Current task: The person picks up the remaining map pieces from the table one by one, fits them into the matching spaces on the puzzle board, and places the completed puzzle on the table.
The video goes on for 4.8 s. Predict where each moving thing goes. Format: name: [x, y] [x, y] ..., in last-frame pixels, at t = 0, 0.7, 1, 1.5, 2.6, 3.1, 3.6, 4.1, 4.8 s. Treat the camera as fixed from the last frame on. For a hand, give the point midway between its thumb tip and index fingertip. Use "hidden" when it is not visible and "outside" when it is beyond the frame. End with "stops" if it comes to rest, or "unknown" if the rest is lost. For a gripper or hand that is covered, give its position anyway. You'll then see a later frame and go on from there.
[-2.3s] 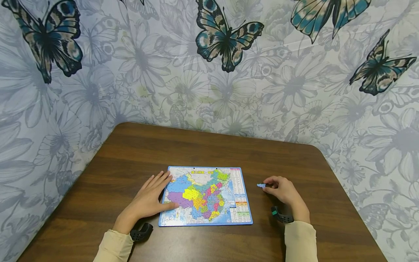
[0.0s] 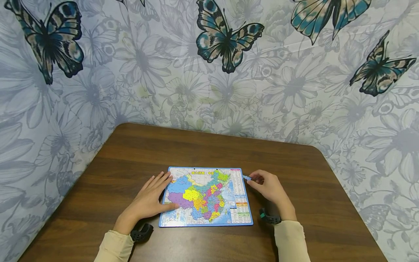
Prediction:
small light blue map puzzle piece: [247, 178] [237, 180] [234, 180] [230, 181] [223, 181] [222, 182] [222, 183] [223, 182] hidden
right hand: [250, 182] [239, 183] [236, 183] [232, 184] [223, 184] stops

